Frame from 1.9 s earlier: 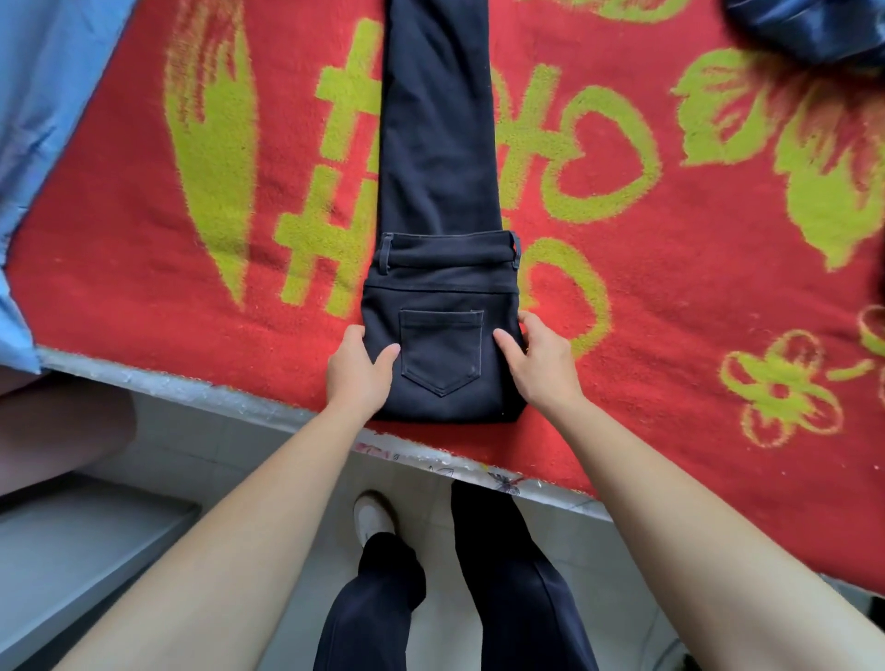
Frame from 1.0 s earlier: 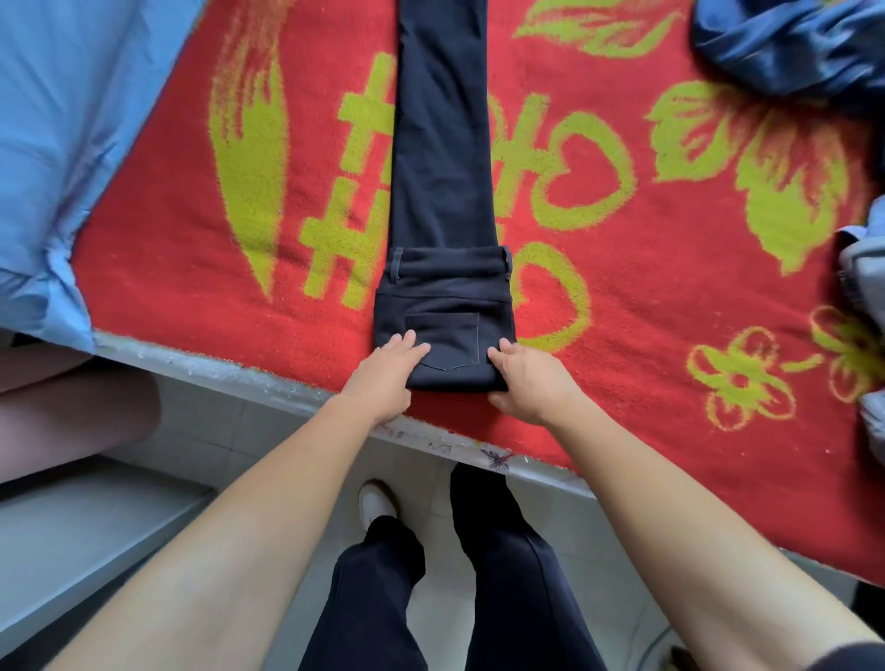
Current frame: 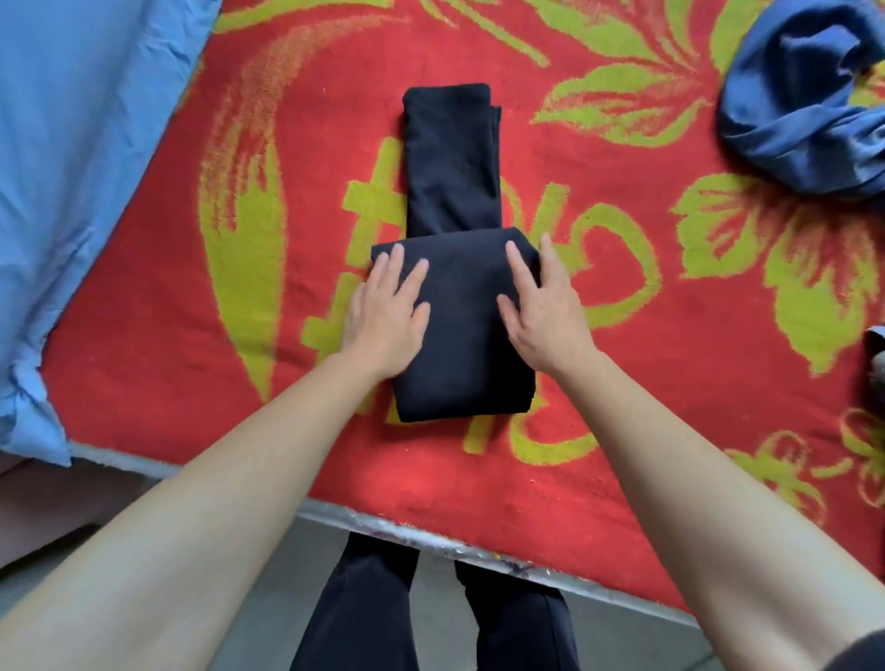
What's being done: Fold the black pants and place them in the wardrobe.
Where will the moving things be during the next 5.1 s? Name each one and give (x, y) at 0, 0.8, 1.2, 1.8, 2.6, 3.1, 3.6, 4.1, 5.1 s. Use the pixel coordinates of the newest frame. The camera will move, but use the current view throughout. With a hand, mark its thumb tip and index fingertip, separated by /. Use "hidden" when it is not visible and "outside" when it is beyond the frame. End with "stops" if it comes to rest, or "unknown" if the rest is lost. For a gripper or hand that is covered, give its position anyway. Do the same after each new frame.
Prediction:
black pants: (458, 291) (455, 274) (453, 276) (453, 313) (454, 321) (457, 311) (452, 343) (426, 534) hidden
left hand: (423, 300)/(416, 254) (413, 185)/(389, 175) (427, 162)/(428, 159) (406, 339)/(428, 317) (455, 337)/(448, 285) (439, 282)/(403, 217) (418, 319)/(392, 274) (372, 522)/(344, 457) unknown
right hand: (502, 295)/(516, 246) (485, 186)/(510, 176) (473, 143)/(471, 171) (515, 318)/(491, 302) (484, 369)/(489, 327) (494, 270)/(519, 209) (484, 319)/(503, 277) (495, 500)/(471, 455) unknown

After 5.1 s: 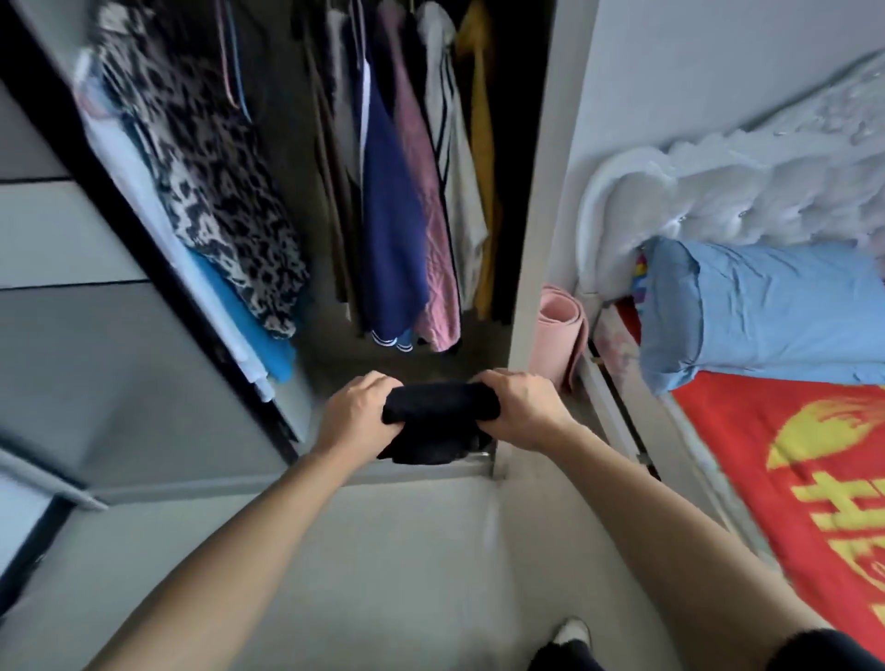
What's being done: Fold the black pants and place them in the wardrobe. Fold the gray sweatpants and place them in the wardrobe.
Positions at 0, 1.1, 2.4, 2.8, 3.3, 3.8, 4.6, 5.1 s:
black pants: (438, 419) (286, 347) (339, 414) (330, 392) (323, 380) (319, 378) hidden hidden
left hand: (397, 421)/(402, 398) (279, 366)/(278, 356) (339, 440)/(342, 415) (334, 414)/(337, 397) (325, 404)/(325, 386) (325, 425)/(323, 417) (288, 302)/(290, 297) (302, 251)/(318, 227)
right hand: (475, 418)/(468, 381) (323, 364)/(325, 352) (356, 439)/(360, 421) (350, 417)/(364, 401) (352, 416)/(364, 405) (353, 432)/(360, 420) (345, 336)/(355, 331) (362, 297)/(400, 269)

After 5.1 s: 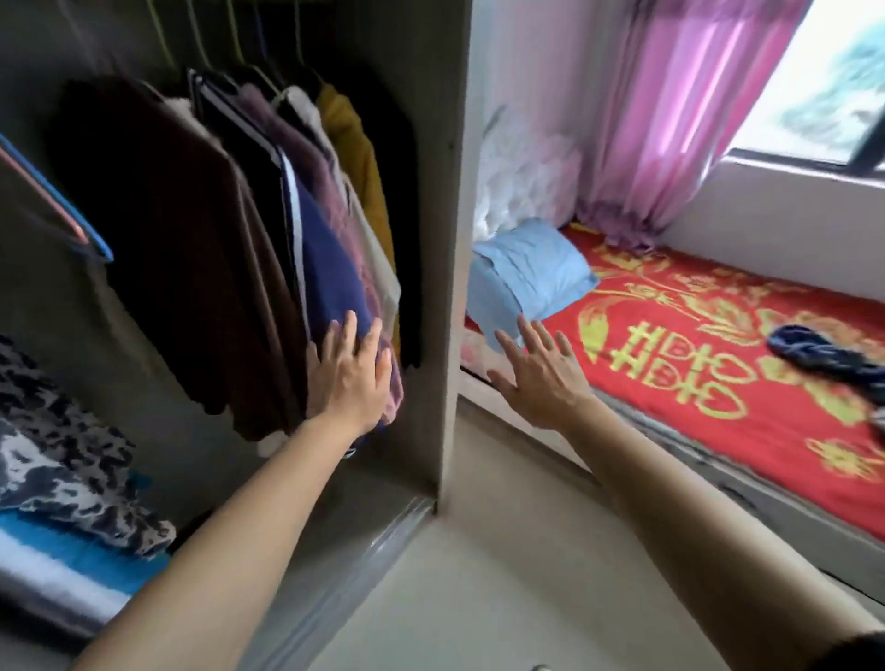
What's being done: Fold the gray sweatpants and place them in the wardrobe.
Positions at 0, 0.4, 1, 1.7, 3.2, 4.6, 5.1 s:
left hand: (385, 352)/(374, 321) (723, 326)/(713, 287) outside outside outside outside outside
right hand: (491, 366)/(500, 325) (864, 403)/outside outside outside outside outside outside

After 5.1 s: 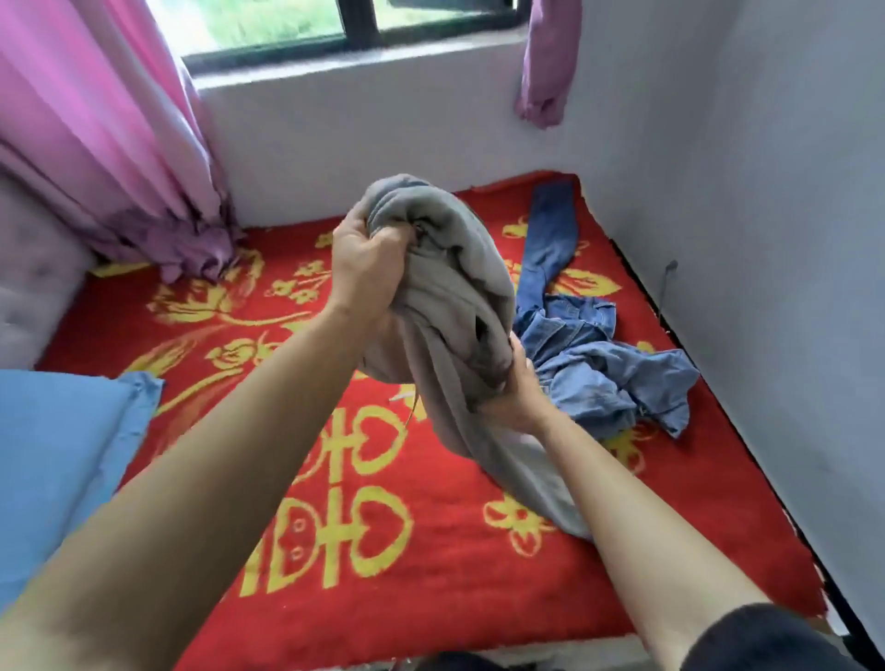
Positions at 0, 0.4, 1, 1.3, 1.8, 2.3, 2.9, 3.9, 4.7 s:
gray sweatpants: (449, 318) (301, 313) (338, 323) (358, 388) (368, 402) (349, 376) (297, 259) (206, 120) (223, 408)
left hand: (402, 238)/(419, 195) (209, 116)/(216, 112) (213, 251)/(210, 247) (281, 372)/(275, 351) (381, 382)/(370, 360) (243, 250)/(234, 197) outside outside (128, 475)/(155, 443)
right hand: (466, 402)/(501, 336) (373, 327)/(396, 345) (458, 224)/(447, 243) (395, 220)/(370, 229) (399, 203)/(379, 214) (426, 299)/(462, 276) outside outside (365, 373)/(359, 358)

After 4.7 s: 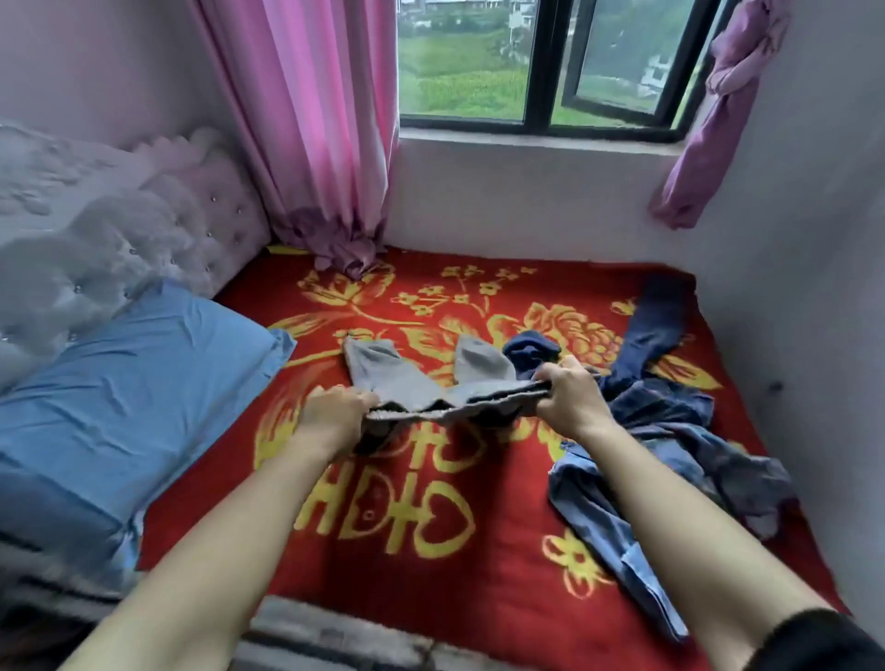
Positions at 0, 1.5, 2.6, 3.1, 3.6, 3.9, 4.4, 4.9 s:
gray sweatpants: (442, 387) (437, 588) (448, 585) (440, 571) (444, 589) (446, 583) (444, 573) (385, 551)
left hand: (364, 411)/(380, 398) outside outside outside outside outside (458, 663)/outside outside
right hand: (541, 399)/(536, 387) outside (533, 581)/(541, 584) (553, 572)/(550, 579) (541, 575)/(545, 592) (564, 581)/(562, 589) (498, 540)/(494, 548) (347, 577)/(351, 579)

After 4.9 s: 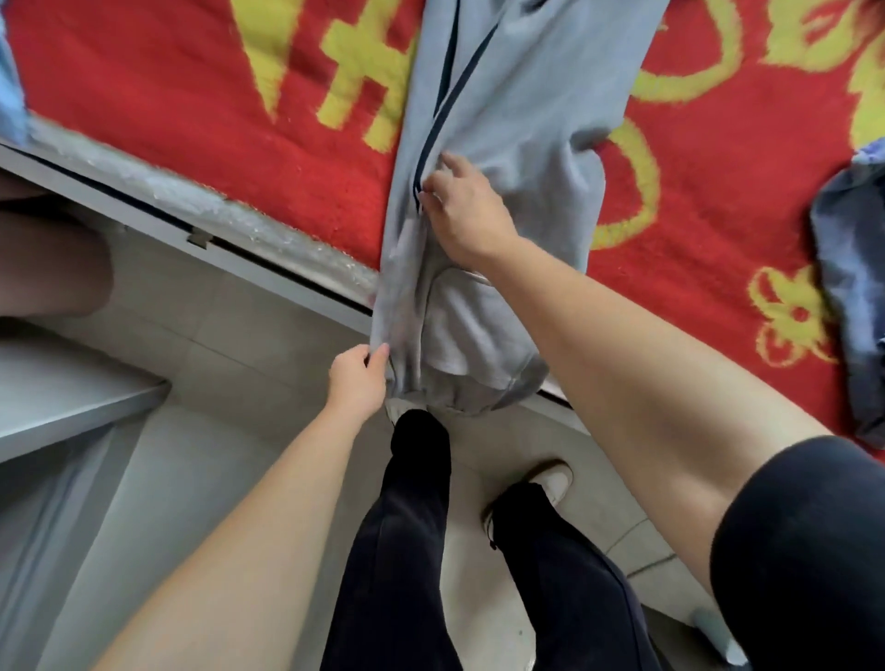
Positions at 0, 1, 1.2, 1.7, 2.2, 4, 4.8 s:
gray sweatpants: (505, 166) (503, 134) (508, 130) (535, 96) outside hidden (489, 101)
left hand: (380, 342)/(378, 369) (389, 223)/(391, 223) (398, 209)/(384, 200) (473, 110)/(463, 67) (450, 8)/(444, 12) unknown
right hand: (428, 191)/(432, 196) (600, 200)/(586, 194) (608, 167)/(599, 166) outside outside unknown

